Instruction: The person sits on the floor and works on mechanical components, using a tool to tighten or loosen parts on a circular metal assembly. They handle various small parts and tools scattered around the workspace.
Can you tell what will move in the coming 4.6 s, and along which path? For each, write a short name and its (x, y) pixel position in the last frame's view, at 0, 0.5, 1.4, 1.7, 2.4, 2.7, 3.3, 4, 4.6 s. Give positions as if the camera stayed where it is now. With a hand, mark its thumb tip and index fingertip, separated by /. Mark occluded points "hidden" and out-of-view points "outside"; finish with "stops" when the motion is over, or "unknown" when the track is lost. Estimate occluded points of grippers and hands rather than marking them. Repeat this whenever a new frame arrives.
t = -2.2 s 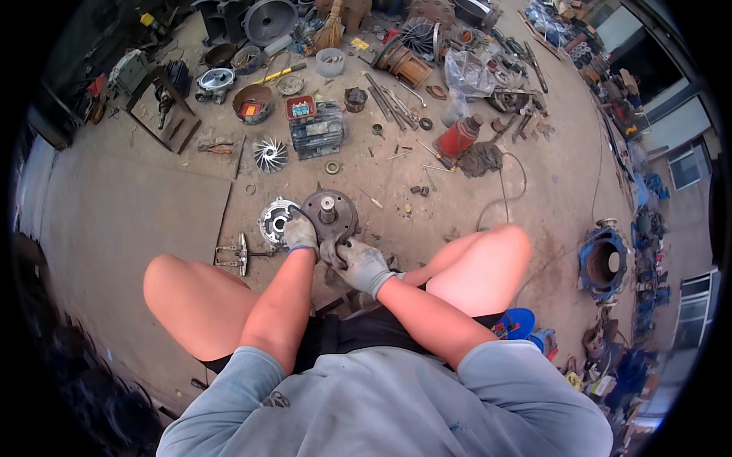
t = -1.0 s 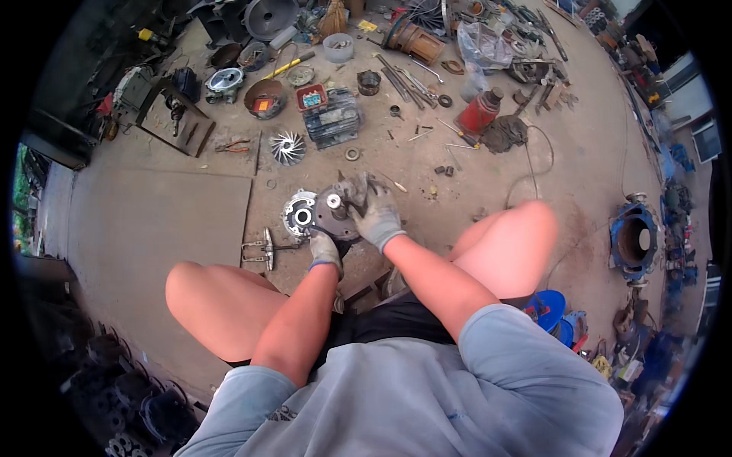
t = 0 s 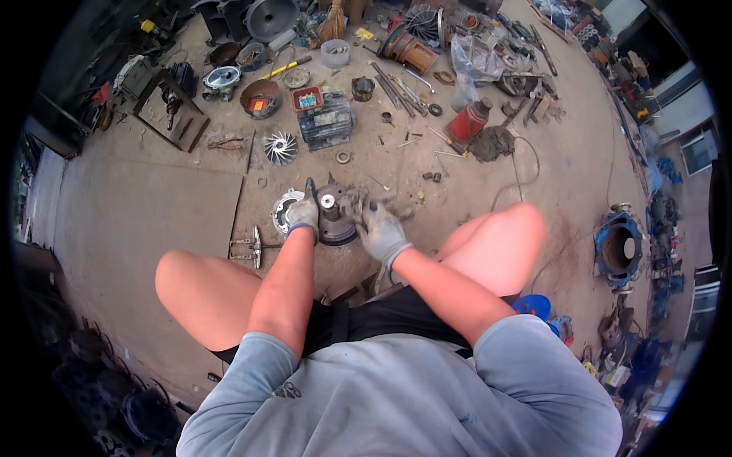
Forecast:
rotor shaft with round flange: (334, 216) (337, 227) (330, 222) (322, 209) (338, 210) (353, 214) (315, 245) (356, 216) (354, 198)
dirty gray rag: (358, 206) (353, 210) (346, 197) (325, 235) (438, 170) (504, 138) (495, 185) stops
left hand: (311, 184)/(302, 201) (311, 203)/(305, 196) (305, 202)/(300, 196) (297, 203)/(286, 193) (311, 204)/(306, 188) (326, 203)/(327, 189) (317, 200)/(314, 205) (272, 86)/(260, 98) (298, 115)/(300, 82)
right hand: (358, 228)/(356, 213) (353, 220)/(358, 203) (350, 207)/(351, 193) (330, 241)/(327, 222) (438, 170)/(443, 156) (495, 141)/(518, 119) (323, 209)/(333, 206) (344, 180)/(348, 184) (330, 217)/(337, 209)

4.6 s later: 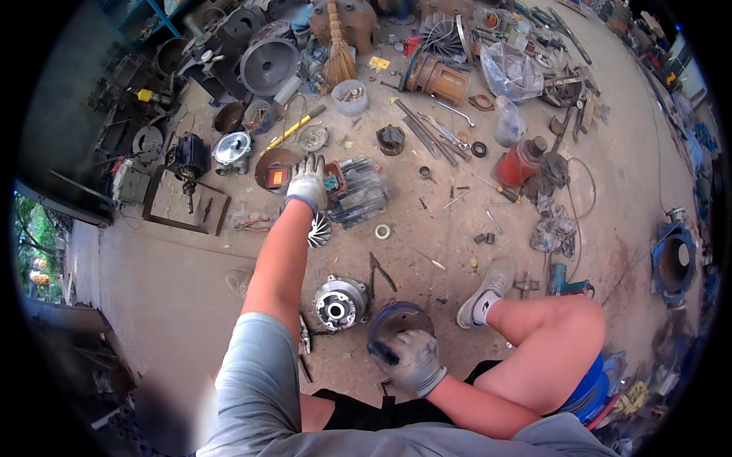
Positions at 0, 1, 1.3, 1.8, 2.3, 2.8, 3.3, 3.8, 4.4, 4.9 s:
rotor shaft with round flange: (399, 328) (405, 307) (396, 289) (396, 270) (384, 266) (376, 266) (379, 257) (389, 253) (377, 264) (368, 284)
blue motor housing with copper windings: (353, 191) (347, 198) (349, 197) (353, 174) (347, 168) (348, 164) (346, 162) (344, 149) (344, 141) (344, 141)
left hand: (326, 197)/(320, 156) (332, 219)/(308, 189) (335, 211)/(328, 185) (354, 137)/(335, 141) (349, 106)/(334, 118) (336, 114)/(332, 118) (340, 114)/(336, 112) (341, 103)/(334, 95) (309, 157)/(307, 142) (328, 329)/(352, 292)
right hand: (374, 353)/(381, 342) (379, 333)/(383, 319) (373, 324)/(376, 308) (370, 298)/(375, 283) (386, 287)/(393, 273) (381, 280)/(397, 275) (382, 275)/(390, 265) (388, 275)/(392, 257) (381, 276)/(393, 270) (379, 297)/(397, 286)

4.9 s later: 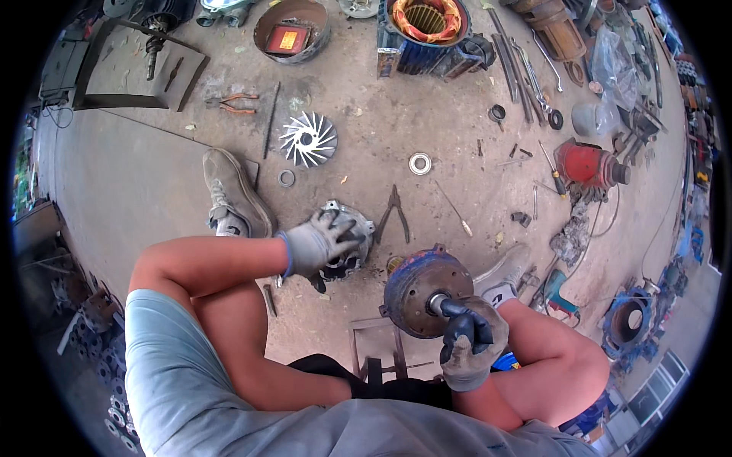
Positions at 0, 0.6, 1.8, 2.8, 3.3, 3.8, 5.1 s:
rotor shaft with round flange: (427, 294) (418, 319) (427, 309) (432, 352) (423, 357) (416, 336) hidden
silver motor end cover: (342, 240) (338, 232) (201, 159) (173, 245) stops
metal gear puller: (276, 265) (276, 265) (276, 265) (276, 265) (276, 265) hidden (283, 283)
left hand: (319, 286)/(361, 241) (334, 274)/(365, 264) (202, 174)/(177, 139) (196, 218)/(185, 178) outside (411, 420)/(400, 401) (287, 280)/(270, 271)
right hand: (450, 336)/(463, 307) (421, 347)/(427, 325) (419, 332)/(427, 312) (380, 364)/(385, 355) (369, 365)/(374, 354) (363, 342)/(370, 327) (476, 350)/(485, 321)

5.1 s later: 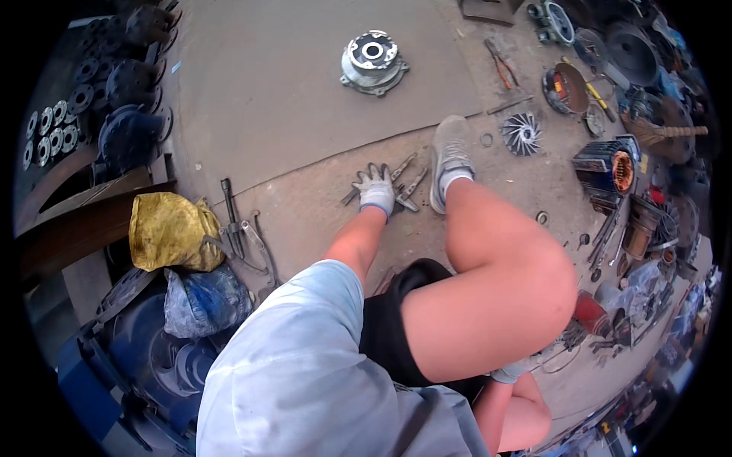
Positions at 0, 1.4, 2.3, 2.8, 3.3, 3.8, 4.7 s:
rotor shaft with round flange: hidden (524, 314) (503, 298) (511, 325) (519, 323) (510, 306) (518, 316)
left hand: (392, 189)/(382, 169) (644, 248)/(644, 206) (557, 305)/(536, 301) (549, 322)/(533, 312) (558, 322)/(539, 317) (556, 268)/(556, 258) (565, 283)/(554, 280)
right hand: (539, 337)/(548, 324) (543, 287)/(545, 275) (527, 278)/(533, 265) (479, 314)/(465, 308) (504, 301)/(501, 297) (543, 313)/(554, 298) (533, 307)/(532, 298)

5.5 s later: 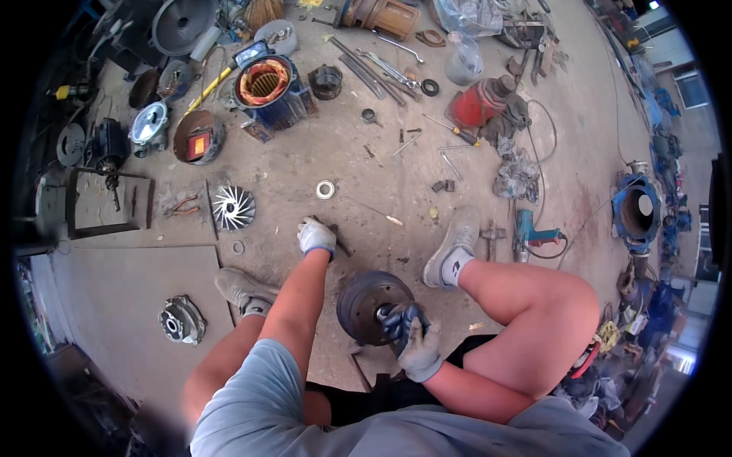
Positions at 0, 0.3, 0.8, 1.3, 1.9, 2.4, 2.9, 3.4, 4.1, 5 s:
rotor shaft with round flange: (374, 306) (371, 299) (377, 303) (375, 306) (377, 305) (376, 285) (379, 218) (400, 223) (398, 202) (398, 202)
dark long-nose pliers: (336, 238) (324, 230) (386, 189) (348, 218) (406, 173) (427, 146) stops
ball bearing: (326, 189) (326, 189) (402, 151) (442, 140) stops
thin pale-handled screwdriver: (381, 214) (381, 214) (381, 214) (377, 222) (386, 113) stops
left hand: (333, 226)/(307, 223) (316, 204)/(304, 208) (384, 166)/(384, 167) (349, 216)/(347, 210) (418, 154)/(412, 149) (423, 89)/(427, 87) (232, 317)/(264, 261) (331, 268)/(314, 234) (330, 255)/(326, 231) (325, 146)/(332, 125)
right hand: (411, 316)/(394, 314) (405, 303)/(392, 296) (421, 301)/(403, 302) (411, 313)/(395, 310) (419, 309)/(401, 306) (422, 270)/(406, 269) (410, 157)/(411, 161) (432, 163)/(423, 169) (416, 139)/(426, 126) (373, 114)/(365, 110)

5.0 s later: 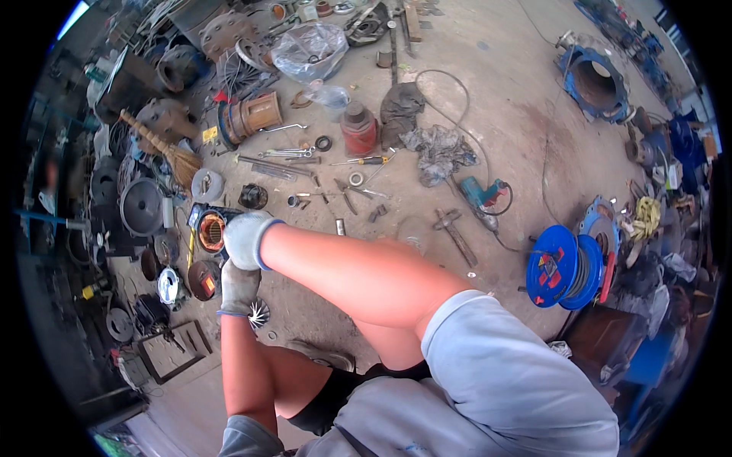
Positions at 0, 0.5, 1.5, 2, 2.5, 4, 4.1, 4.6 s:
yellow and black screwdriver: (368, 161) (368, 161) (329, 149) (192, 210) (205, 221) stops
left hand: (256, 261)/(252, 248) (185, 306)/(187, 300) (220, 264)/(233, 259) (208, 268)/(219, 262) (203, 269)/(213, 262) stops
right hand: (242, 254)/(244, 248) (351, 177)/(360, 174) (361, 137)/(357, 128) (199, 208)/(198, 201) (210, 220)/(212, 215) (215, 219)/(211, 213) (215, 219)/(211, 213) (221, 217)/(216, 214)

